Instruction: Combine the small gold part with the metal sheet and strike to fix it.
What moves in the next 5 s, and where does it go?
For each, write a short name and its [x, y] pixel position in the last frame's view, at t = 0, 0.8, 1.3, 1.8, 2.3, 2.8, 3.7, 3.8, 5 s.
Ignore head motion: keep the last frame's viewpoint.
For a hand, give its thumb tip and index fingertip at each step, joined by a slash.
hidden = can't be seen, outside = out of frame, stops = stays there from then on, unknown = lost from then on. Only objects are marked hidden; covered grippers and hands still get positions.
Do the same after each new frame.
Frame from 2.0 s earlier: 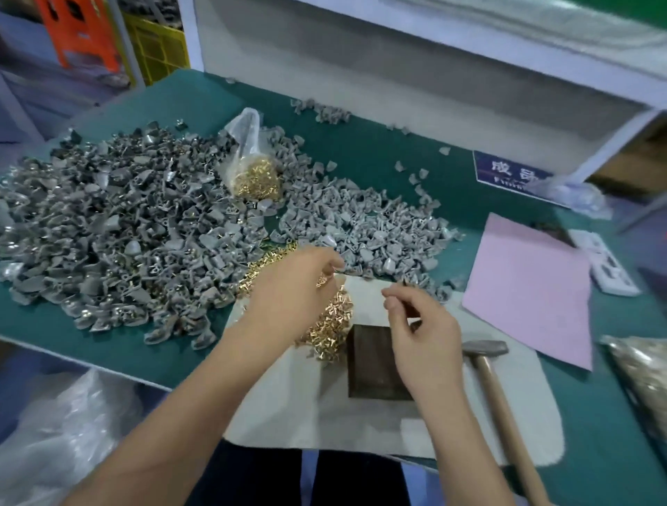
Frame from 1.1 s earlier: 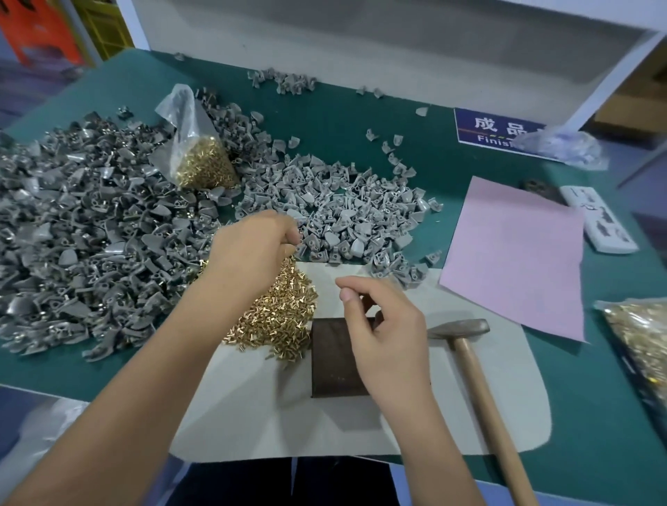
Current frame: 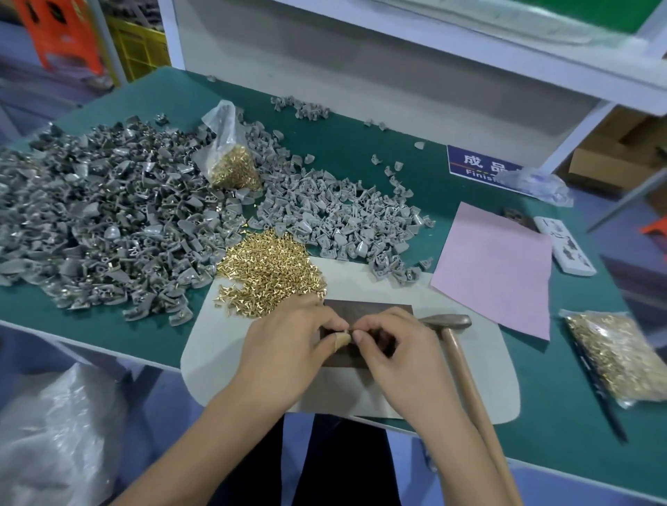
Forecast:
wooden-handled hammer: [466, 381] [466, 381] [453, 342] [455, 332] [416, 342] [411, 345] [480, 340] [468, 348] [470, 374]
small grey metal clip: [349, 335] [348, 334] [354, 335] [355, 335] [351, 336] [350, 336] [355, 338] [354, 338] [178, 328]
left hand: [350, 331]/[346, 326] [350, 332]/[348, 325] [352, 331]/[348, 326] [353, 332]/[349, 328] [351, 331]/[350, 322] [348, 333]/[349, 323] [351, 333]/[348, 329] [352, 333]/[348, 328] [176, 345]/[171, 323]
right hand: [359, 336]/[353, 337] [357, 334]/[348, 340] [435, 329]/[442, 328] [449, 333]/[433, 342] [395, 330]/[389, 313] [392, 333]/[388, 320] [482, 360]/[476, 323] [477, 380]/[466, 335] [187, 319]/[187, 324]

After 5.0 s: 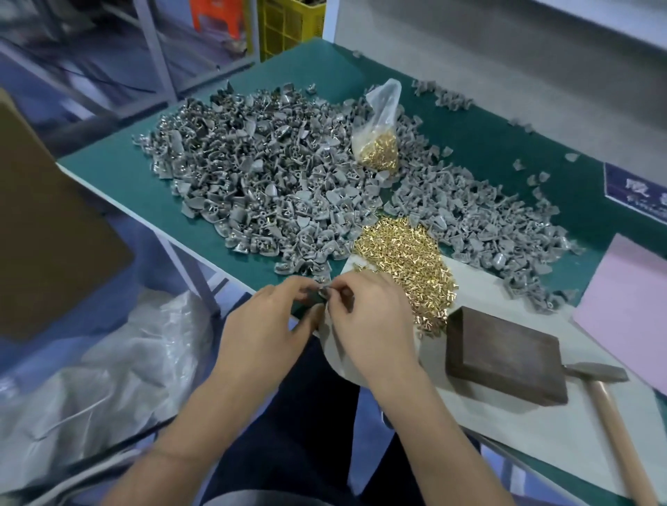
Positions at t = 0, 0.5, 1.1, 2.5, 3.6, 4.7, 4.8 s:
small grey metal clip: hidden hidden hidden [461, 253] [499, 353] stops
left hand: [321, 308]/[320, 287] [328, 314]/[329, 310] [327, 310]/[331, 307] [460, 252]/[457, 250] [492, 350]/[494, 344] [500, 351]/[500, 341] [501, 353]/[503, 343]
right hand: [332, 287]/[328, 291] [385, 283]/[386, 261] [397, 276]/[392, 269] [514, 297]/[519, 290] [506, 352]/[501, 351] [506, 345]/[498, 343] [507, 345]/[497, 340]

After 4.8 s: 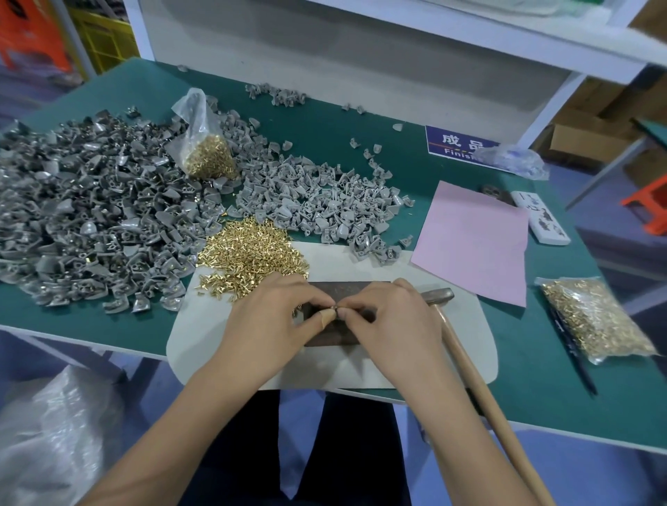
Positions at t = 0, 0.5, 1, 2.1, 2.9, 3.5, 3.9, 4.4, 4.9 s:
wooden-handled hammer: [466, 363] [440, 326] [424, 300] [388, 319] [428, 323] [331, 313] stops
small grey metal clip: [336, 311] [340, 313] [340, 311] [339, 311] [335, 307] [166, 316] [144, 279] hidden hidden
left hand: [334, 312]/[334, 303] [328, 313]/[329, 311] [329, 314]/[330, 312] [333, 313]/[334, 306] [321, 312]/[323, 306] [168, 341]/[160, 324] [139, 291]/[134, 290] [93, 295]/[90, 269] [103, 273]/[45, 224]
right hand: [340, 303]/[334, 302] [421, 323]/[443, 321] [425, 291]/[414, 302] [379, 306]/[376, 289] [416, 301]/[411, 286] [172, 315]/[172, 313] [151, 278]/[151, 274] [158, 256]/[149, 238] [82, 237]/[132, 203]

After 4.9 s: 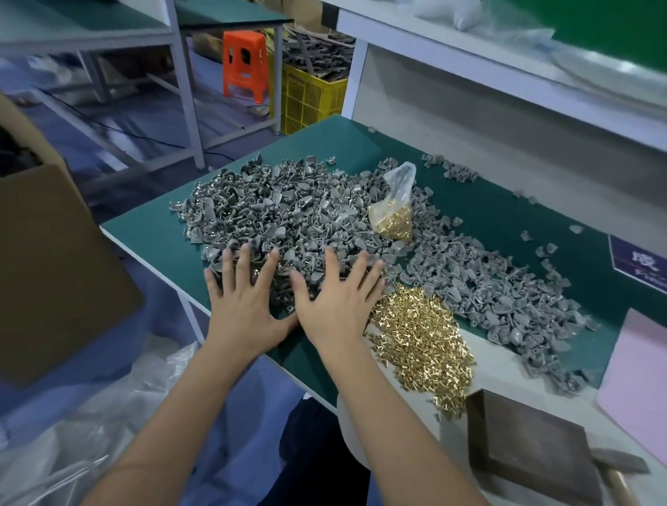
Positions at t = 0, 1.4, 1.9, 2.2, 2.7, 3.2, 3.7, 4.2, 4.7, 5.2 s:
heap of dark grey metal clips: [283, 224] [281, 213] [281, 210] [268, 204] stops
left hand: [301, 304]/[273, 248] [301, 258]/[286, 221] [305, 259]/[292, 216] [336, 293]/[334, 244] [356, 301]/[366, 276] [360, 303]/[363, 287] [359, 302]/[359, 290] [353, 297]/[352, 290] [344, 300]/[341, 290] [333, 295]/[327, 278]
right hand: [298, 269]/[333, 247] [313, 226]/[327, 219] [320, 215]/[324, 208] [386, 221]/[371, 214] [433, 389]/[422, 372] [394, 333]/[389, 323] [369, 291]/[367, 284] [388, 302]/[392, 302] [382, 288]/[374, 291] [384, 324]/[376, 322]

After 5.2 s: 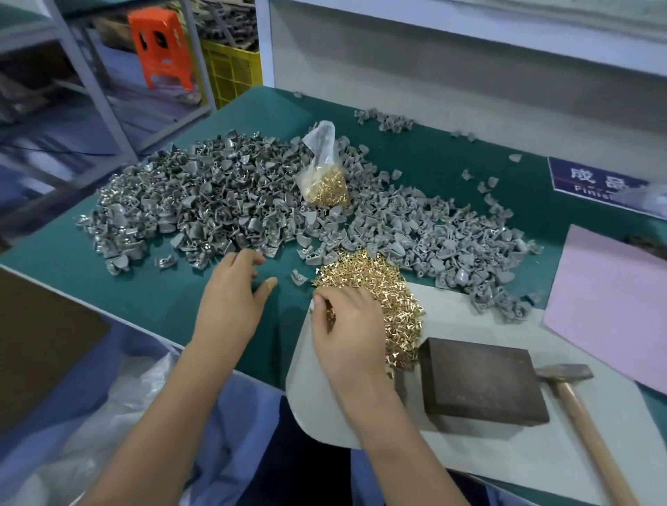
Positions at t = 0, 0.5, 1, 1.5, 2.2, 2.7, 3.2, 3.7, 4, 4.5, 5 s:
small grey metal clip: hidden hidden hidden hidden hidden hidden [564, 289] [470, 388] [473, 380] [466, 376] [467, 378]
left hand: [270, 278]/[261, 262] [295, 312]/[302, 308] [313, 312]/[319, 312] [388, 333]/[397, 318] [546, 366]/[566, 363] [573, 331]/[578, 331] [561, 286]/[564, 289] [465, 376]/[473, 378] [460, 384]/[464, 366] [461, 384]/[465, 379] [459, 384]/[463, 381]
right hand: [322, 297]/[315, 297] [316, 311]/[319, 308] [340, 294]/[343, 285] [387, 290]/[399, 281] [551, 339]/[551, 345] [596, 370]/[607, 370] [613, 373]/[617, 355] [519, 395]/[525, 389] [487, 386]/[486, 382] [475, 373]/[464, 373] [473, 370]/[461, 365]

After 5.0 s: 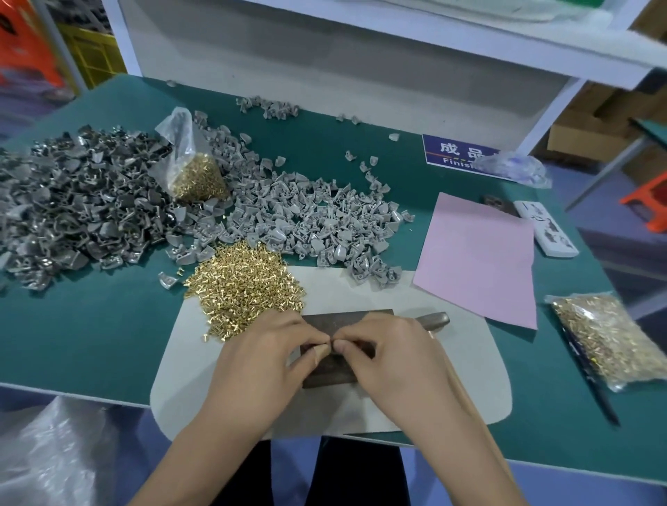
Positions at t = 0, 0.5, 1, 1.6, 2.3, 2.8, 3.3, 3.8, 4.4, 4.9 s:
wooden-handled hammer: [456, 381] [456, 381] [435, 345] [403, 350] [365, 359] [374, 354] [452, 344] [462, 366] hidden hidden
small grey metal clip: [331, 345] [332, 344] [338, 344] [337, 348] [334, 353] [335, 350] [337, 345] [293, 302] [140, 299] [78, 253]
left hand: [327, 353]/[329, 349] [328, 350]/[332, 342] [332, 353]/[330, 346] [333, 350]/[329, 342] [332, 351]/[331, 338] [331, 350]/[327, 342] [335, 341]/[329, 338] [286, 315]/[287, 303] [137, 310]/[129, 303] [74, 257]/[72, 257]
right hand: [334, 336]/[325, 334] [334, 331]/[330, 325] [414, 359]/[436, 328] [402, 358]/[390, 334] [368, 361]/[355, 336] [382, 354]/[375, 325] [456, 367]/[446, 339] [301, 316]/[290, 299] [152, 296]/[135, 296] [81, 249]/[80, 250]

